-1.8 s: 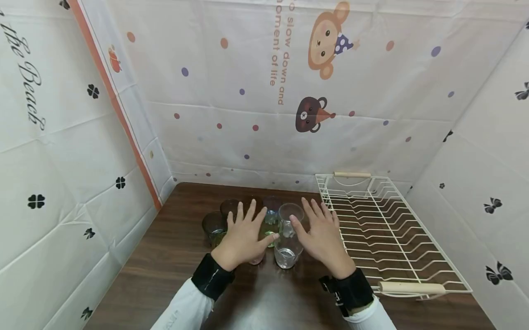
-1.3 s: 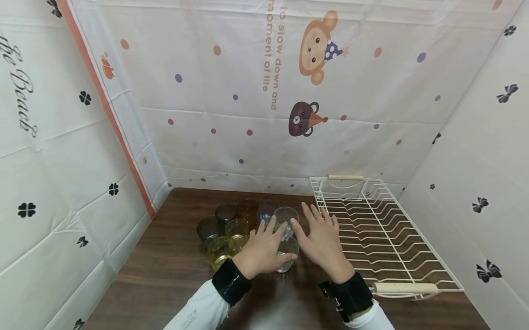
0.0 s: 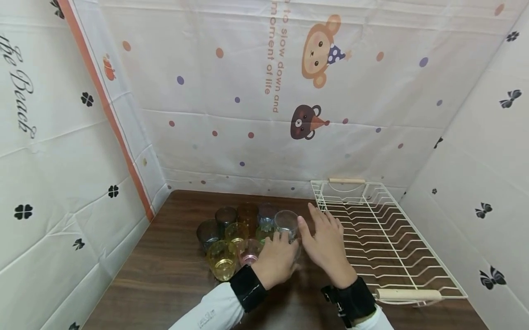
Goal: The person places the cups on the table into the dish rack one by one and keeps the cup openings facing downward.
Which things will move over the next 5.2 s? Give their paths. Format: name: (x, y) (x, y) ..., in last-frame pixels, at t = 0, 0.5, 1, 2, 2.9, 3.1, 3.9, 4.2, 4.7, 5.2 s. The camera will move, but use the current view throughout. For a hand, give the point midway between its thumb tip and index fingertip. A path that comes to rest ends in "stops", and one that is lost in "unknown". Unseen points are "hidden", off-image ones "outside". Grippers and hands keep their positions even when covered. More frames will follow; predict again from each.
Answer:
clear drinking glass: (291, 258) (287, 243) (288, 234) (276, 219) (274, 218) (276, 216) (330, 198) (342, 196) (339, 202) (339, 197)
left hand: (301, 256) (291, 235) (282, 224) (263, 211) (265, 210) (265, 209) (265, 227) (260, 235) (250, 243) (249, 249)
right hand: (307, 212) (315, 206) (315, 199) (294, 205) (279, 211) (280, 210) (342, 189) (352, 188) (345, 195) (343, 194)

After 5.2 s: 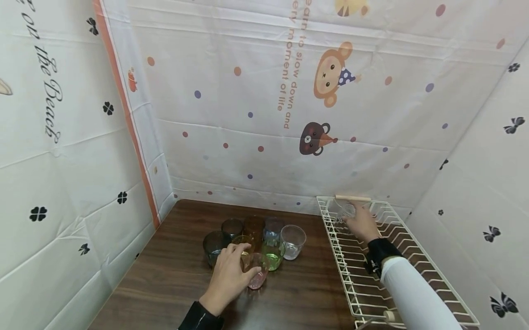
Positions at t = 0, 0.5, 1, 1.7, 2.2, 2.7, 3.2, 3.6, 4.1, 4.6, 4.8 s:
yellow drinking glass: (223, 275) (223, 275) (223, 275) (223, 275) (229, 278) (236, 281) (242, 285) (242, 279) (239, 275) (249, 266) (250, 263)
left hand: (256, 261) (255, 260) (246, 260) (246, 264) (245, 267) (245, 266) (244, 264) (243, 260) (241, 252) (234, 243) (233, 239)
right hand: (350, 209) (344, 204) (341, 202) (341, 202) (340, 201) (340, 197) (344, 191) (342, 186) (330, 188) (313, 198) (308, 202)

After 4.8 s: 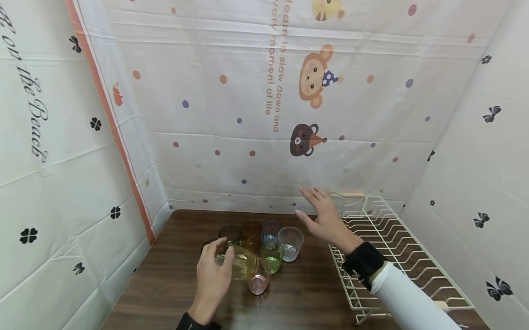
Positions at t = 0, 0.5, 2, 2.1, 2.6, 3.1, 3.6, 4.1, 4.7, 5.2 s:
yellow drinking glass: (240, 262) (246, 258) (255, 252) (255, 252) (259, 253) (259, 257) (259, 259) (260, 261) (292, 223) (332, 207)
left hand: (229, 244) (231, 241) (251, 242) (251, 242) (254, 245) (255, 249) (254, 249) (254, 250) (249, 249) (252, 252)
right hand: (301, 202) (293, 212) (274, 230) (271, 233) (256, 246) (254, 251) (253, 254) (258, 256) (294, 218) (336, 200)

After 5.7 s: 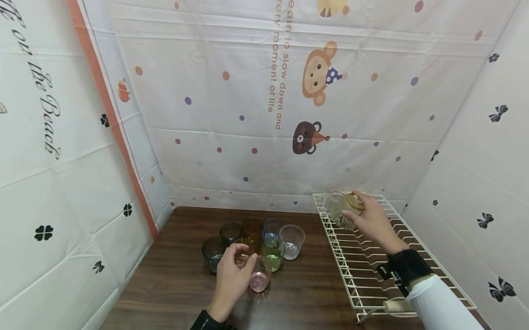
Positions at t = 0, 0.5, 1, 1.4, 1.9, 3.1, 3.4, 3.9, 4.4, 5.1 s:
yellow drinking glass: (348, 210) (345, 219) (341, 218) (342, 217) (341, 217) (341, 218) (342, 218) (343, 220) stops
left hand: (254, 254) (252, 257) (249, 256) (251, 260) (252, 261) (253, 264) (253, 264) (257, 263) (263, 266) (268, 269)
right hand: (350, 202) (344, 214) (343, 215) (343, 215) (343, 214) (345, 216) (347, 214) (351, 209) (341, 216) (314, 242)

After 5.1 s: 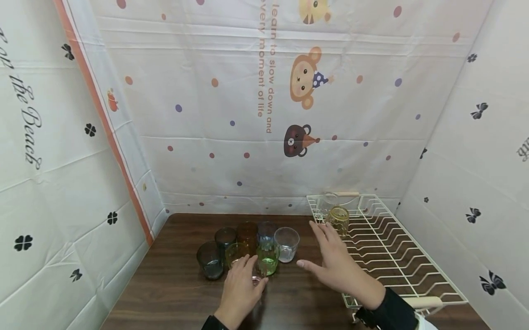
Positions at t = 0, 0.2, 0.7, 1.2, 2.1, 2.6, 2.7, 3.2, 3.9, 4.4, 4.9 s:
pink drinking glass: (256, 275) (256, 275) (257, 275) (256, 278) (267, 272) (267, 263) (267, 262) (268, 260) (273, 262) (275, 261) (290, 245)
left hand: (263, 273) (263, 273) (262, 277) (261, 279) (258, 260) (258, 254) (260, 253) (261, 253) (267, 256) (269, 258) (275, 263)
right hand: (306, 243) (299, 252) (295, 255) (290, 251) (293, 233) (288, 238) (287, 240) (281, 251) (274, 257) (277, 261) (296, 243)

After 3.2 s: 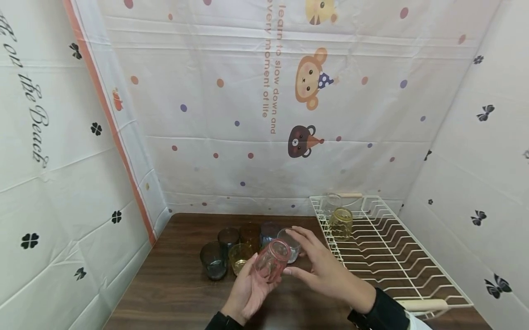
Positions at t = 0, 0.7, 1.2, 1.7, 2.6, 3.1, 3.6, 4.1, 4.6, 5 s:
pink drinking glass: (273, 260) (278, 263) (281, 262) (295, 245) (348, 222) (357, 234) (354, 241) (353, 242) stops
left hand: (265, 254) (271, 257) (273, 259) (279, 264) (277, 275) (268, 279) (261, 282) (255, 282) (255, 285) (257, 286)
right hand: (286, 252) (279, 258) (282, 261) (301, 244) (353, 215) (361, 227) (355, 237) (354, 239) (349, 241) (349, 238)

